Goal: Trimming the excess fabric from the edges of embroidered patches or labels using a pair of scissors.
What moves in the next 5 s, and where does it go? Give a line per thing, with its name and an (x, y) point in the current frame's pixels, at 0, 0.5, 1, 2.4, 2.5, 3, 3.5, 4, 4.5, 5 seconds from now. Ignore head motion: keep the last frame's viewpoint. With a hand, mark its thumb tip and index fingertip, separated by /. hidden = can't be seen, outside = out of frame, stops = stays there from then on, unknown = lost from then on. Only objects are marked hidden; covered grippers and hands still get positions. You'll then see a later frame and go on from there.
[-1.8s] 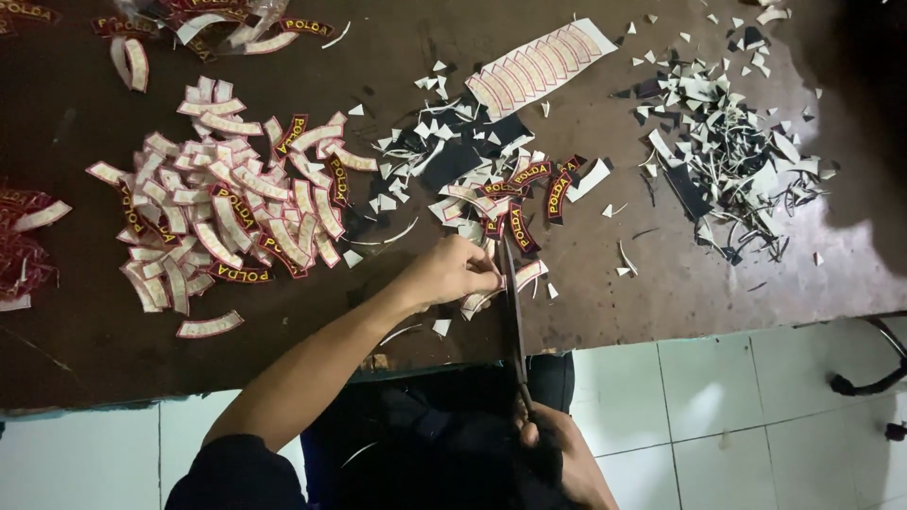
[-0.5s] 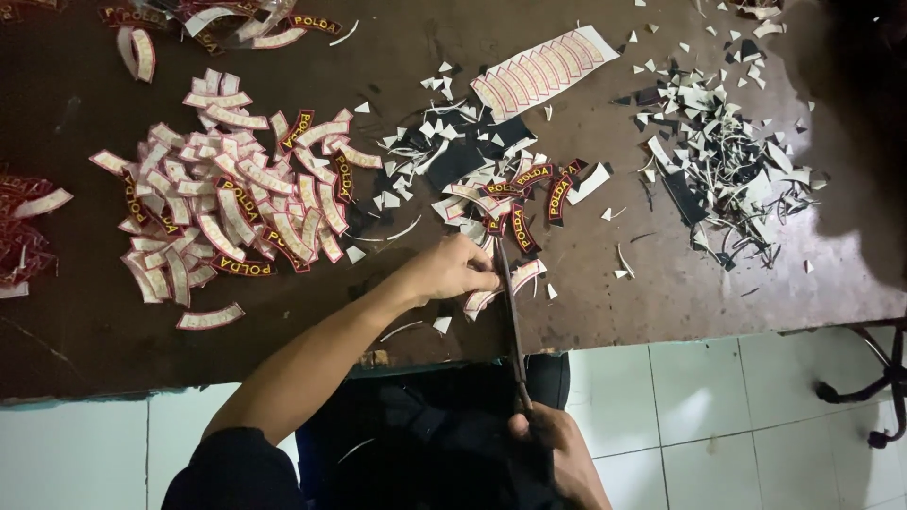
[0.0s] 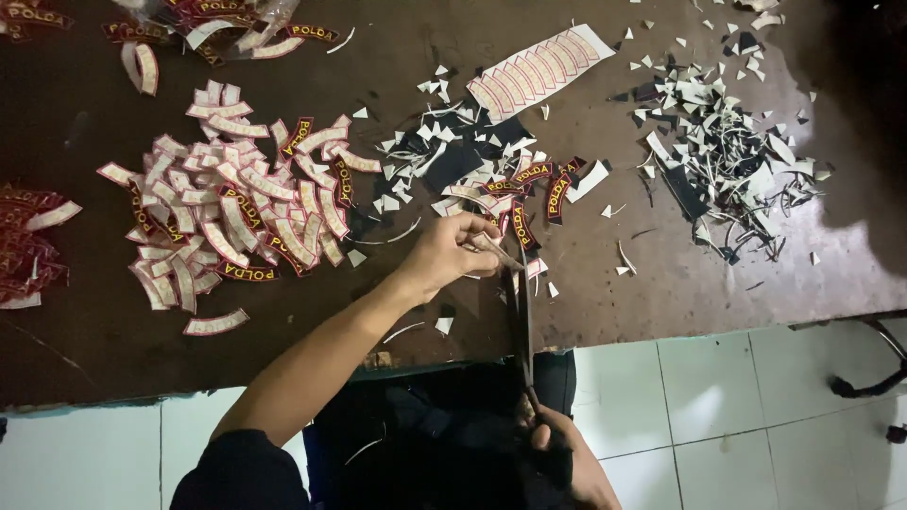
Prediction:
curved embroidered patch: (497, 252) (494, 261) (493, 258) (504, 252) (506, 244) (505, 242) (512, 239) (505, 230) (515, 253) (517, 254)
left hand: (500, 262)/(500, 238) (503, 275)/(502, 276) (503, 277)/(501, 280) (500, 268)/(520, 239) (508, 256)/(513, 247) (500, 235)/(508, 220) (505, 239)/(507, 231) (505, 247)/(507, 239) (511, 271)/(505, 243) (509, 271)/(503, 242)
right hand: (543, 426)/(522, 434) (541, 426)/(530, 437) (529, 420)/(530, 441) (520, 418)/(526, 441) (524, 416)/(526, 440) (542, 424)/(528, 439) (537, 421)/(526, 402) (538, 425)/(522, 435) (541, 414)/(525, 422) (542, 409)/(530, 422)

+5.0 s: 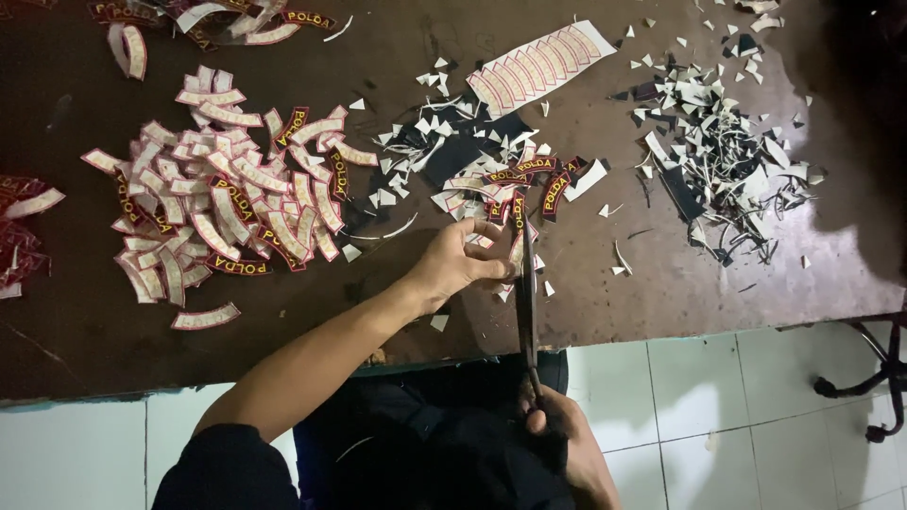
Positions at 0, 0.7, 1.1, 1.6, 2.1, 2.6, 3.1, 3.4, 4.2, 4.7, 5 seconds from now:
large dark scissors: (530, 337) (530, 335) (526, 331) (527, 329) (528, 333) (527, 335) (530, 336) (531, 333) (554, 339) (543, 343) (538, 346)
curved embroidered patch: (516, 252) (517, 256) (518, 256) (520, 259) (519, 269) (521, 275) (523, 280) (524, 284) (283, 262) stops
curved embroidered patch: hidden hidden hidden (489, 236) (489, 236) (489, 236) (489, 236) (489, 236) (487, 236) (510, 223) (496, 231)
left hand: (507, 270)/(501, 240) (508, 272)/(500, 244) (510, 277)/(498, 251) (514, 280)/(504, 257) (511, 279)/(513, 285) (516, 278)/(523, 289) (516, 282)/(524, 293) (521, 286)/(526, 295) (510, 254)/(484, 230) (503, 237)/(494, 231) (497, 235)/(488, 223)
right hand: (539, 409)/(526, 421) (529, 405)/(523, 416) (530, 405)/(516, 412) (516, 396)/(516, 413) (527, 405)/(524, 417) (515, 401)/(518, 416) (518, 402)/(525, 416) (514, 397)/(526, 420) (533, 396)/(528, 413) (526, 407)/(523, 418) (538, 428)/(525, 425)

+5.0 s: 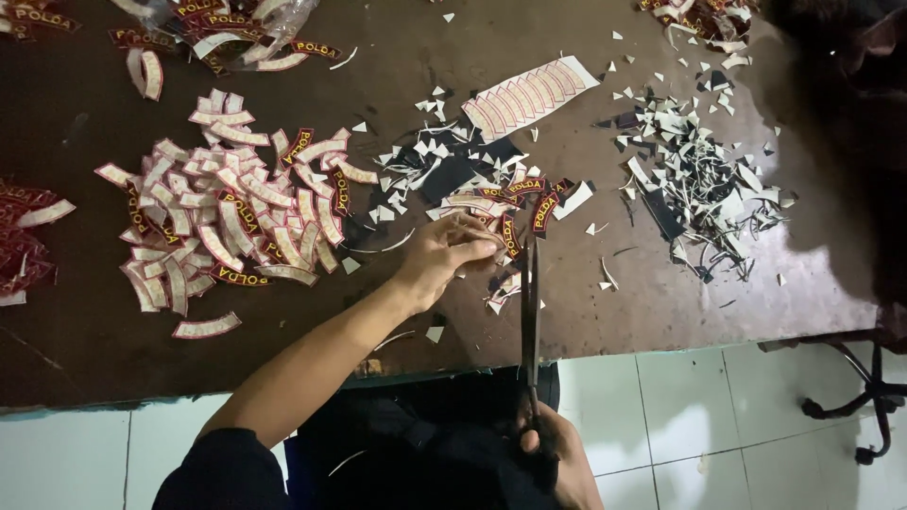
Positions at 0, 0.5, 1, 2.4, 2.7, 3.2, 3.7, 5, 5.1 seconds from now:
curved embroidered patch: (492, 244) (495, 257) (504, 273) (504, 281) (503, 281) (502, 263) (495, 254) stops
left hand: (492, 247)/(484, 237) (503, 262)/(477, 253) (512, 279)/(518, 274) (517, 284)/(514, 297) (512, 285)/(516, 290) (505, 269)/(497, 252) (500, 261)/(480, 248) (510, 279)/(492, 258) (510, 280)/(497, 261)
right hand: (533, 432)/(520, 434) (518, 421)/(504, 425) (514, 409)/(514, 423) (519, 409)/(521, 430) (515, 413)/(523, 432) (528, 420)/(518, 427) (518, 411)/(514, 425) stops

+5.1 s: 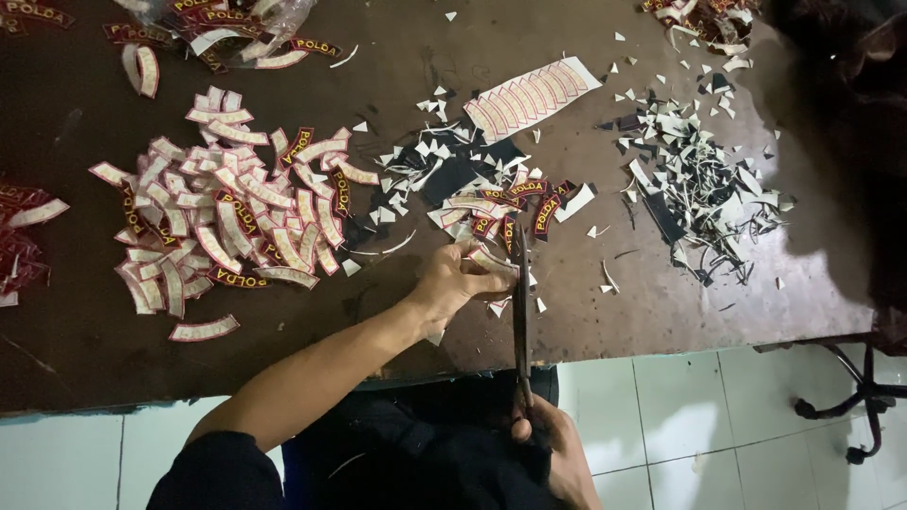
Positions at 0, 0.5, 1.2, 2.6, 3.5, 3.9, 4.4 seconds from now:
curved embroidered patch: (493, 262) (489, 257) (511, 260) (513, 256) (518, 269) (517, 274) (519, 286)
left hand: (511, 284)/(497, 264) (504, 266)/(496, 255) (511, 275)/(508, 262) (512, 274)/(509, 269) (519, 288)/(514, 283) (514, 286)/(515, 283) (519, 285)/(521, 288)

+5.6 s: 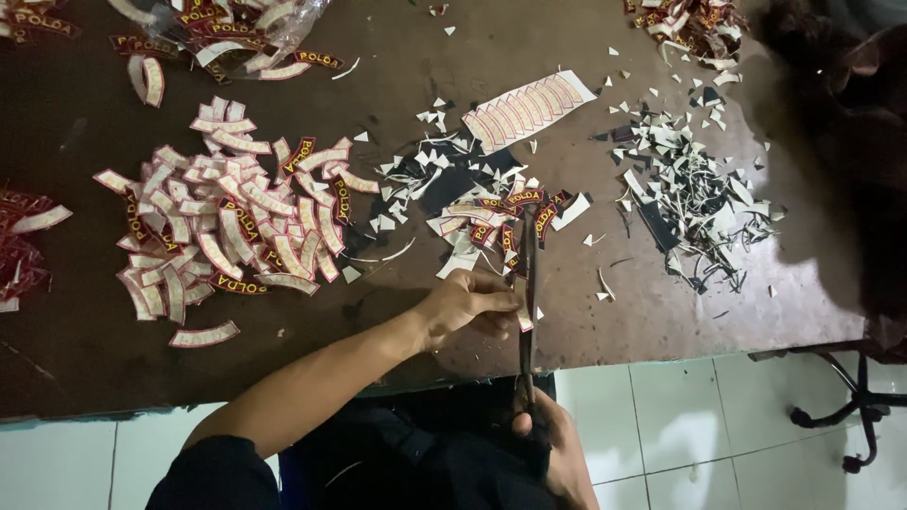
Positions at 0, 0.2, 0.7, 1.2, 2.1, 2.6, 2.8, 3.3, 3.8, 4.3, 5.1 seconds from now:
large dark scissors: (526, 344) (525, 344) (523, 340) (542, 340) (521, 349) (519, 359) (507, 358) (517, 359) (534, 354) (519, 349) (518, 346)
curved embroidered patch: (522, 305) (522, 304) (525, 308) (295, 207) stops
curved embroidered patch: hidden hidden hidden (471, 215) (487, 217) (473, 219) (477, 225) (465, 235) (485, 259) (495, 269) (494, 274)
left hand: (521, 299)/(523, 304) (520, 299)/(522, 305) (521, 306)/(523, 315) (481, 231)/(485, 224) (467, 220)/(470, 212) (481, 245)/(482, 239) (490, 247)/(486, 244) (486, 240)/(483, 230) (497, 266)/(498, 258) (503, 272)/(508, 271) (510, 276)/(509, 286)
right hand: (520, 412)/(515, 421) (517, 411)/(509, 419) (505, 401)/(507, 418) (519, 395)/(519, 416) (503, 412)/(506, 425) (525, 437)/(506, 433) (505, 433)/(502, 434) (510, 424)/(523, 441) (525, 426)/(523, 429) (518, 417)/(512, 425) (520, 416)/(521, 427)

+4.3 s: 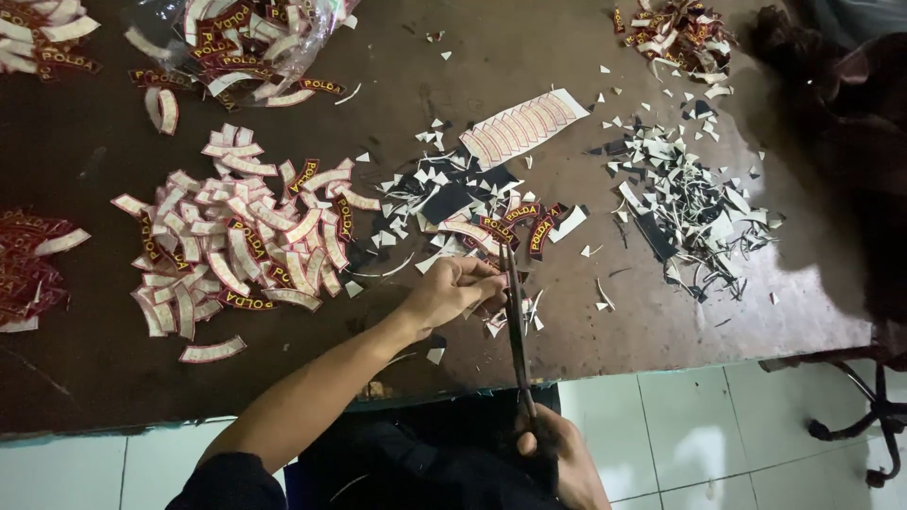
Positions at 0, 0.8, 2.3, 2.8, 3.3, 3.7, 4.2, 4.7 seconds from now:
curved embroidered patch: (495, 283) (493, 288) (485, 263) stops
left hand: (502, 286)/(507, 285) (509, 289)/(508, 299) (489, 270)/(481, 261) (491, 273)/(483, 261) (496, 287)/(486, 255) (494, 286)/(477, 256) (492, 284)/(474, 258) (496, 274)/(490, 266)
right hand: (519, 429)/(515, 438) (521, 427)/(524, 439) (526, 433)/(513, 440) (514, 420)/(514, 438) (520, 426)/(517, 438) (513, 417)/(516, 435) stops

